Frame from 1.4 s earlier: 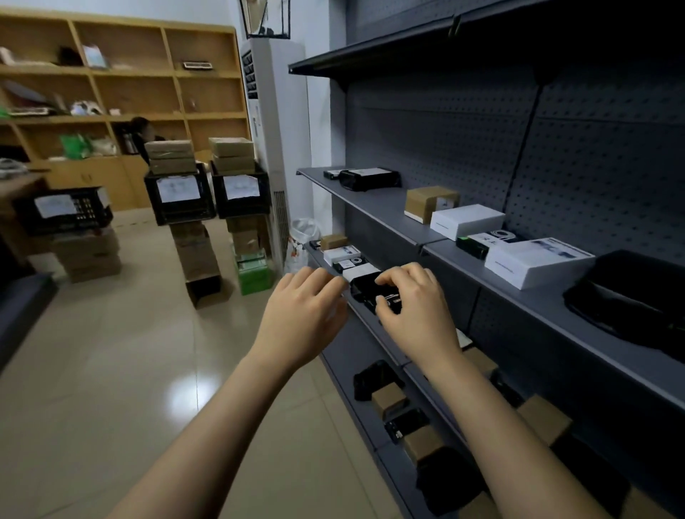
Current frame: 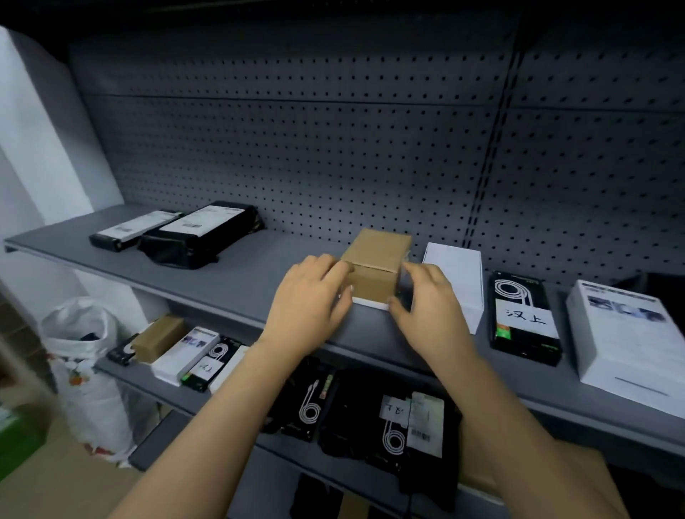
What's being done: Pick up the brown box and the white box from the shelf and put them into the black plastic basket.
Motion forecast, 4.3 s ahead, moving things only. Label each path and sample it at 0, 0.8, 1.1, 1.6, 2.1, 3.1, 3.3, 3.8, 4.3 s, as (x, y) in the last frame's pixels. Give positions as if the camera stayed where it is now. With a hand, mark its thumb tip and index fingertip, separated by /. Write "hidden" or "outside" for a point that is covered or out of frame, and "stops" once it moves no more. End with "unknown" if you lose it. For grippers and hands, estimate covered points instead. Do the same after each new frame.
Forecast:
brown cardboard box: (375, 265) (341, 250) (327, 249) (297, 243) (297, 248) (309, 250) stops
left hand: (347, 288)/(341, 277) (313, 257)/(318, 234) (303, 253)/(305, 240) (267, 241)/(272, 224) (263, 242)/(272, 234) (276, 238)/(289, 228) (279, 240)/(285, 230) (374, 265)/(374, 259) (438, 302)/(429, 271)
right hand: (391, 296)/(402, 262) (340, 264)/(349, 243) (328, 264)/(356, 237) (293, 254)/(303, 234) (295, 245)/(310, 236) (314, 242)/(326, 234) (311, 242)/(320, 236) (424, 285)/(435, 270) (459, 314)/(477, 301)

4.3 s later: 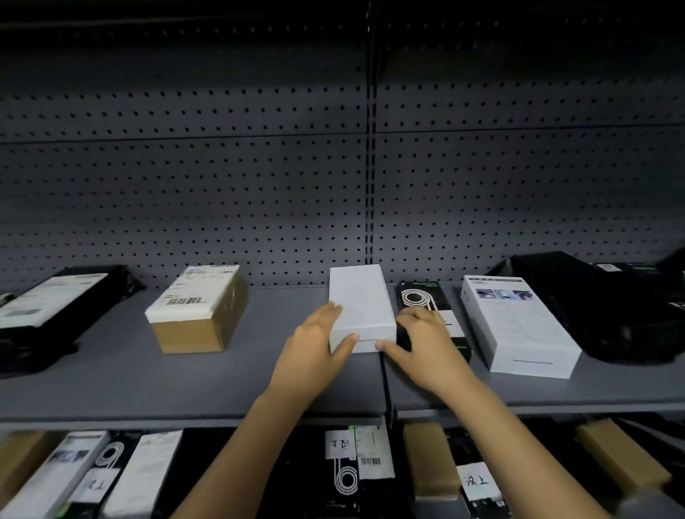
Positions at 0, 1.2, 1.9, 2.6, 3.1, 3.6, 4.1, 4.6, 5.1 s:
plain white box with shipping label: (361, 306) (307, 314) (312, 267) (321, 295) (359, 269) (389, 262) (508, 298) outside hidden
left hand: (354, 331)/(339, 300) (285, 323)/(288, 321) (289, 315)/(279, 285) (297, 307)/(305, 279) (300, 296)/(293, 274) (331, 308)/(321, 291) (417, 325)/(419, 303) outside unknown
right hand: (377, 338)/(389, 318) (325, 321)/(325, 311) (328, 324)/(339, 294) (340, 301)/(329, 255) (376, 266)/(380, 266) (411, 262)/(407, 264) (535, 307)/(532, 307) outside unknown

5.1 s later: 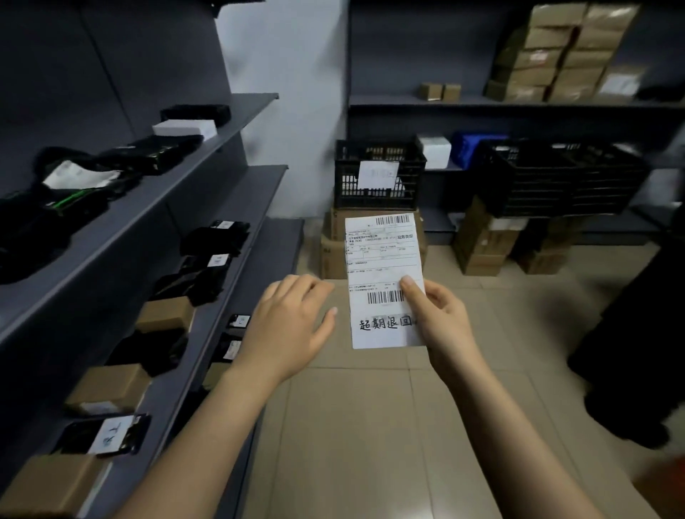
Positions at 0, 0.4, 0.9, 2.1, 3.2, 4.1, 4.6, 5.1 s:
plain white box with shipping label: (384, 280) (430, 237) (412, 175) (404, 125) (373, 154) (378, 174) (368, 172) (362, 170)
left hand: (331, 309)/(325, 295) (394, 252)/(386, 244) (382, 176)/(380, 173) (389, 124)/(386, 124) (365, 151)/(360, 148) (372, 174)/(366, 174) (361, 168)/(357, 166) (360, 168)/(353, 168)
right hand: (403, 279)/(400, 282) (448, 232)/(443, 239) (422, 168)/(421, 176) (411, 120)/(410, 125) (378, 150)/(382, 158) (384, 172)/(389, 175) (374, 173)/(377, 177) (367, 165)/(368, 177)

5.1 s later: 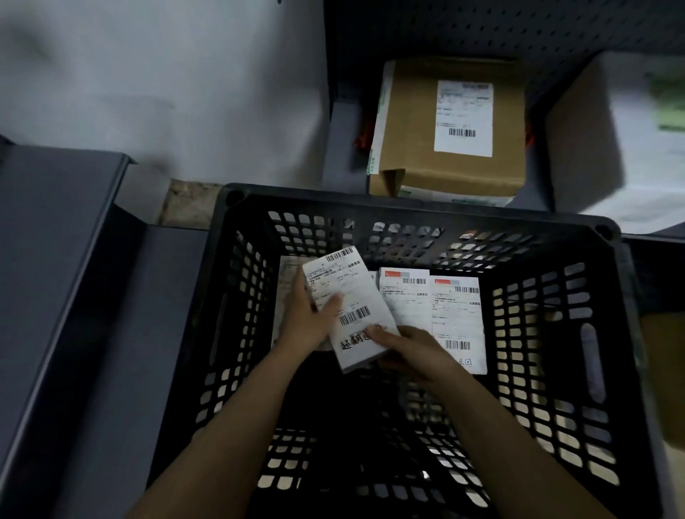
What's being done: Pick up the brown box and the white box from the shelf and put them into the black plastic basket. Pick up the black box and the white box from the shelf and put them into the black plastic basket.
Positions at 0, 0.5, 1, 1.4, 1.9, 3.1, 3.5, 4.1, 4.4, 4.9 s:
left hand: (340, 292)/(318, 267) (350, 311)/(336, 280) (350, 312)/(337, 289) (352, 324)/(343, 306) outside unknown
right hand: (364, 330)/(366, 336) (364, 332)/(375, 326) (365, 334)/(379, 320) (381, 335)/(385, 313) (322, 485)/(317, 476) unknown

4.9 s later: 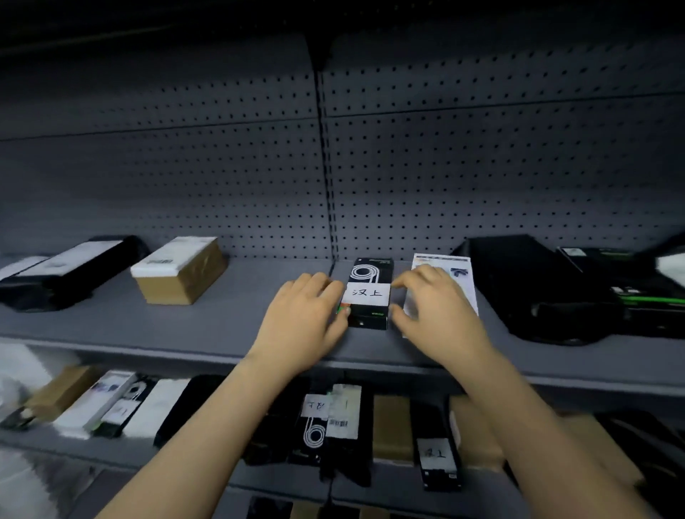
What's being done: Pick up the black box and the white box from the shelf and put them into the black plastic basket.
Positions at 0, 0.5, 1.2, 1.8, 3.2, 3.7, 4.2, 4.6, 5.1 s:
black cable box: (367, 292) (362, 289) (328, 214) (361, 227) (342, 289) stops
white box with printed pictures: (447, 282) (447, 282) (447, 282) (447, 282) (447, 282) (441, 298) (447, 288) (443, 288) (418, 289)
left hand: (341, 311)/(332, 301) (348, 301)/(342, 309) (314, 268)/(303, 238) (337, 282)/(327, 252) (333, 287)/(330, 281) (426, 302)/(423, 281) (443, 305)/(430, 293) (449, 295)/(448, 266) (424, 296)/(400, 285)
right hand: (395, 305)/(396, 286) (362, 299)/(388, 303) (337, 266)/(349, 243) (368, 251)/(371, 234) (378, 284)/(378, 274) (461, 308)/(479, 294) (468, 307)/(478, 267) (463, 305)/(460, 273) (427, 324)/(443, 288)

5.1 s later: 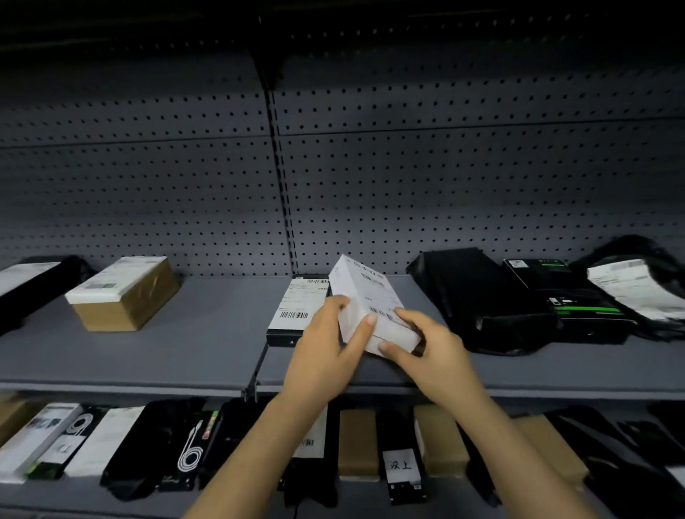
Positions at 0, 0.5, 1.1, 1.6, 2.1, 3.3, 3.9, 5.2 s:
white box with printed pictures: (371, 306) (380, 313) (389, 276) (419, 261) (445, 281) (408, 277) (414, 298) outside
left hand: (373, 316)/(353, 304) (366, 327)/(360, 323) (366, 337)/(364, 308) (402, 300)/(382, 272) (448, 321)/(413, 269) (348, 305)/(342, 285) (344, 322)/(345, 304) outside
right hand: (379, 342)/(395, 305) (404, 336)/(403, 313) (416, 321)/(422, 301) (450, 313)/(454, 284) (471, 299)/(466, 250) (434, 267)/(434, 259) (432, 289)/(439, 281) unknown

